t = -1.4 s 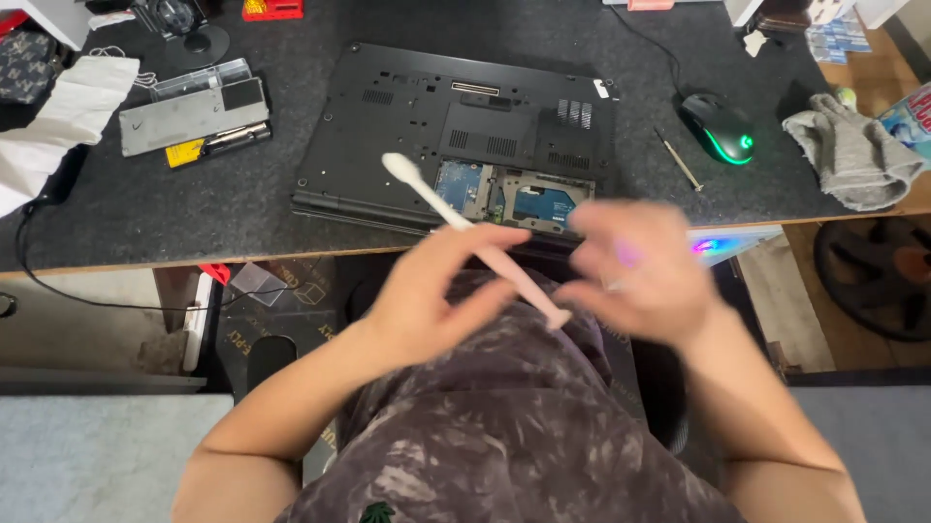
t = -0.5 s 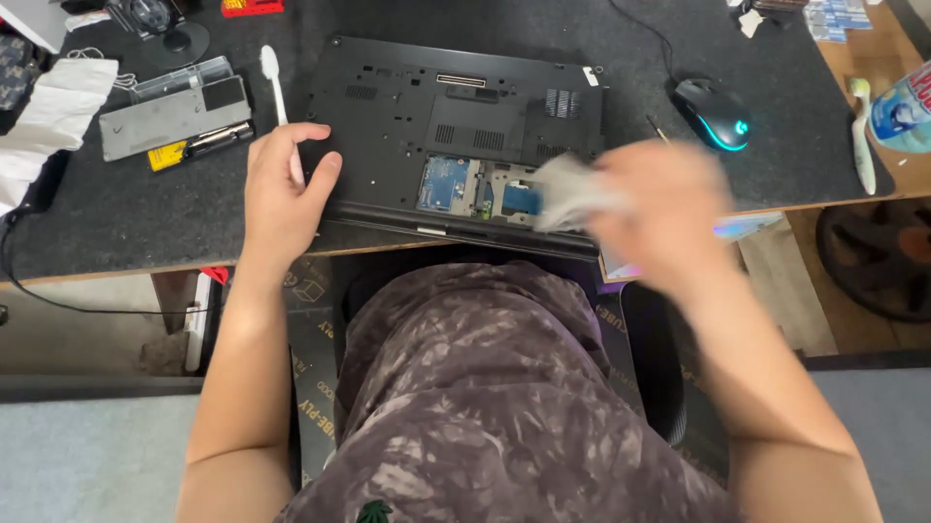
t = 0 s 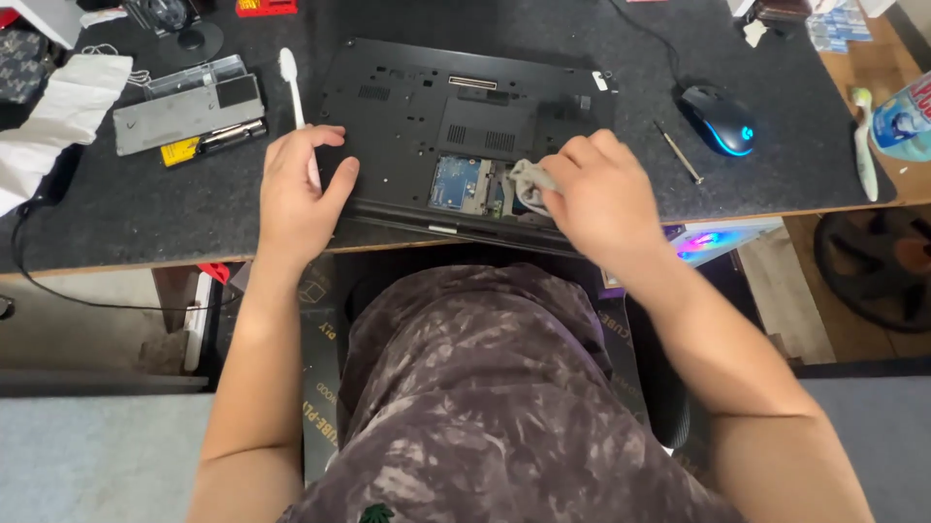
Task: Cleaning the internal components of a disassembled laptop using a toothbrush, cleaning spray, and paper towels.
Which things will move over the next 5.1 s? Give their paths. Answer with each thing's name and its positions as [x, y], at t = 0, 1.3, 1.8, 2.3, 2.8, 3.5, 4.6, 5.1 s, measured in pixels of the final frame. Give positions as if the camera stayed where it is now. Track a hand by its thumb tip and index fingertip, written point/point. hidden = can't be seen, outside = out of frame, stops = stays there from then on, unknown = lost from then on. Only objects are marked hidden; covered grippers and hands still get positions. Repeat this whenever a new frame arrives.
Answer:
grey cleaning cloth: [532, 186] [524, 194] [547, 200] stops
black wired mouse: [717, 119] [717, 119] [702, 104] [713, 113] stops
left hand: [354, 159]/[340, 144] [371, 177]/[350, 166] stops
right hand: [552, 196]/[548, 171] [525, 242]/[513, 168] [679, 112]/[698, 70] [694, 120]/[714, 85] [690, 120]/[715, 75] [687, 115]/[696, 89] stops

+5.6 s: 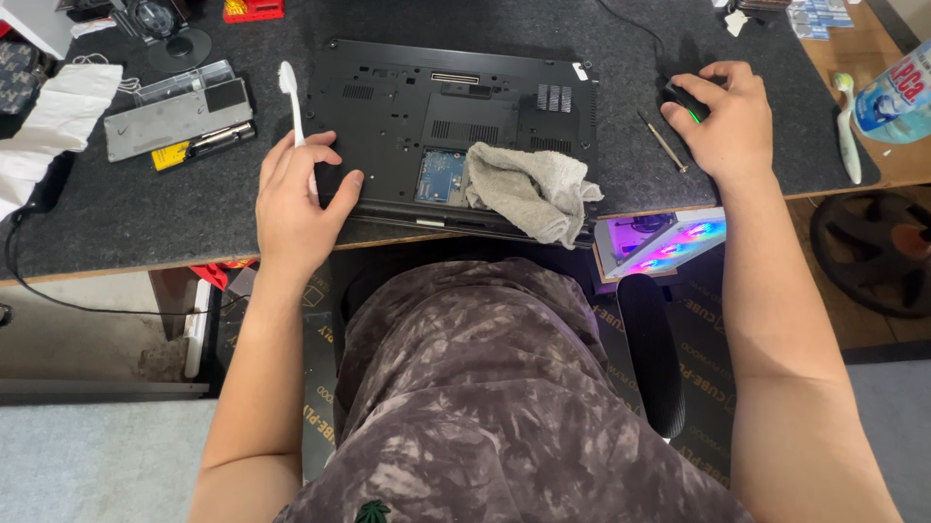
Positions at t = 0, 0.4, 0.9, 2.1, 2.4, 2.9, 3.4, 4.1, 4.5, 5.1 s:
grey cleaning cloth: [531, 192] [531, 192] [531, 192] [595, 168] [560, 106] [545, 144] [504, 141] [463, 211] [451, 205] [541, 177]
right hand: [669, 104]/[677, 79] [669, 105]/[677, 80] [659, 103]/[684, 67] [496, 185]/[497, 187] [559, 109]/[545, 68] [525, 176]/[494, 146] [474, 154]/[444, 121] [485, 210]/[444, 204] [470, 211]/[443, 207] [506, 200]/[486, 202]

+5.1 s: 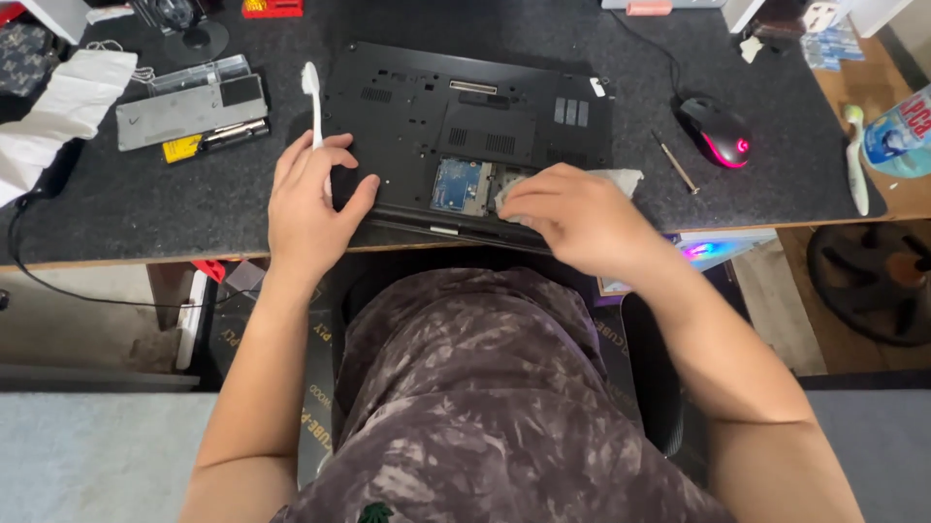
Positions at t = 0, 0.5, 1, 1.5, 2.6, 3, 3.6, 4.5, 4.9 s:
grey cleaning cloth: [560, 192] [552, 196] [529, 132] [572, 219] [524, 215] [507, 214] [771, 128] [811, 149] [811, 149]
right hand: [523, 212]/[503, 213] [522, 208]/[503, 211] [572, 148]/[520, 132] [592, 213]/[561, 226] [561, 203]/[573, 214] [523, 219]/[502, 205] [758, 110]/[785, 95] [688, 108]/[705, 82] [682, 123]/[702, 88]

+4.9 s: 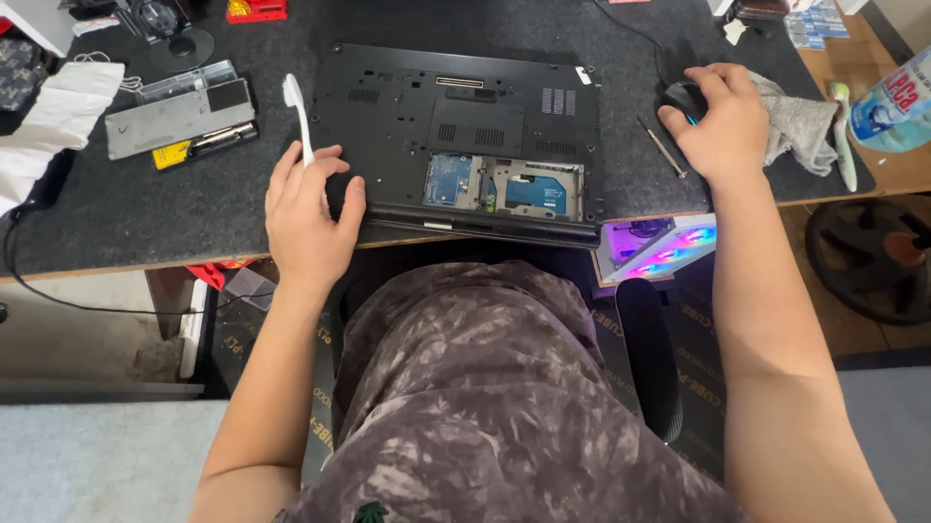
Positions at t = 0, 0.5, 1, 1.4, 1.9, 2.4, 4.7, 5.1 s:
spray bottle with blue trigger: [892, 108] [892, 108] [892, 108] [892, 108] [892, 108] [892, 108] hidden [686, 285]
right hand: [668, 109]/[687, 73] [667, 109]/[689, 72] [669, 106]/[688, 78] [667, 106]/[692, 73] [653, 119]/[672, 77] [655, 115]/[660, 90] unknown

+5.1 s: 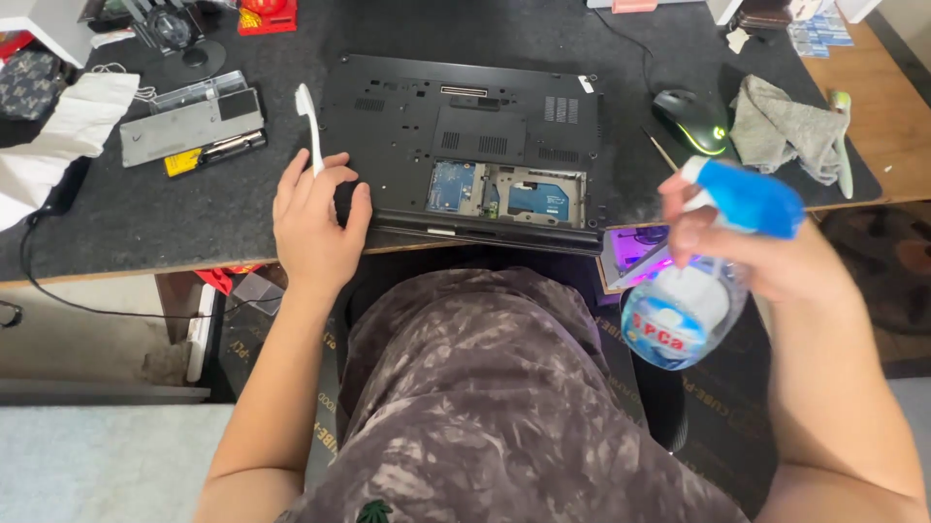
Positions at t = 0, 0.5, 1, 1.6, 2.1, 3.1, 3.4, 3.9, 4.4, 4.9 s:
white and pink toothbrush: [317, 163] [317, 162] [317, 160] [317, 157] [315, 160] [246, 179] [251, 179] [248, 178] [258, 174] [468, 221]
spray bottle with blue trigger: [691, 291] [632, 308] [619, 313] [642, 326] [625, 320] [605, 292] [801, 213] [821, 188] [846, 158] [876, 121]
left hand: [358, 188]/[354, 184] [362, 185]/[354, 180] [363, 184]/[355, 180] [363, 183]/[356, 180] [361, 184]/[353, 176] [253, 171]/[255, 157] [259, 172]/[262, 161] [252, 171]/[257, 159] [268, 170]/[274, 162] [483, 252]/[491, 187]
right hand: [679, 240]/[668, 203] [616, 265]/[633, 219] [593, 267]/[593, 238] [587, 254]/[596, 247] [562, 267]/[569, 257] [540, 233]/[550, 219] [814, 61]/[790, 80] unknown

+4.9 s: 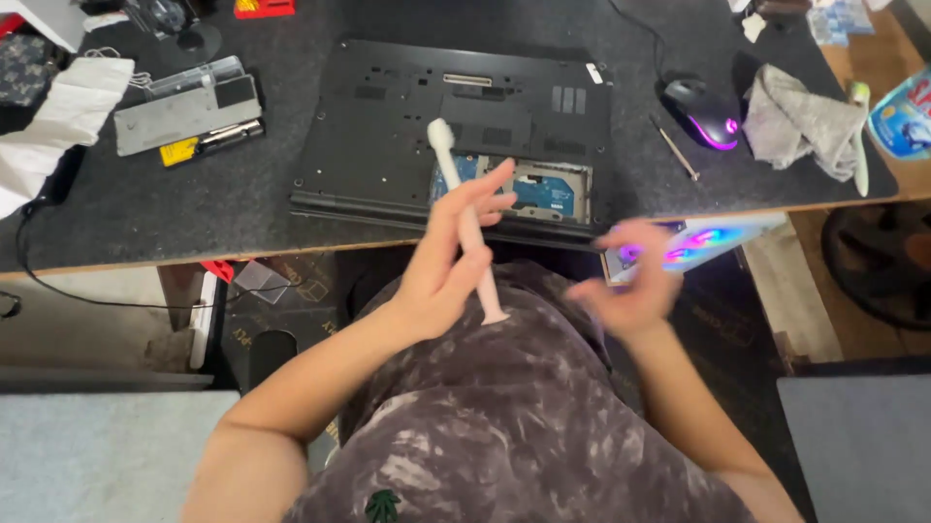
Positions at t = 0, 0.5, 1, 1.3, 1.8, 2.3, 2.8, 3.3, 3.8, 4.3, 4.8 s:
white and pink toothbrush: [467, 221] [503, 251] [589, 204] [627, 149] [539, 192] [521, 222] [511, 230] [523, 217] [514, 224] [563, 213] [534, 203]
left hand: [482, 252]/[491, 185] [494, 310]/[523, 199] [465, 306]/[485, 246] [397, 225]/[369, 161] [416, 244]/[381, 199] [416, 242]/[378, 205] [416, 243]/[379, 204] [417, 241]/[380, 203] [416, 240]/[380, 204] [415, 243]/[378, 205] [393, 243]/[376, 210]
right hand: [612, 266]/[612, 251] [464, 377]/[477, 287] [519, 317]/[549, 246] [555, 227]/[593, 174] [496, 303]/[529, 228] [524, 247]/[508, 223] [514, 250]/[502, 233] [531, 241]/[515, 225] [518, 243]/[507, 231] [568, 224]/[553, 200] [556, 216]/[542, 194]

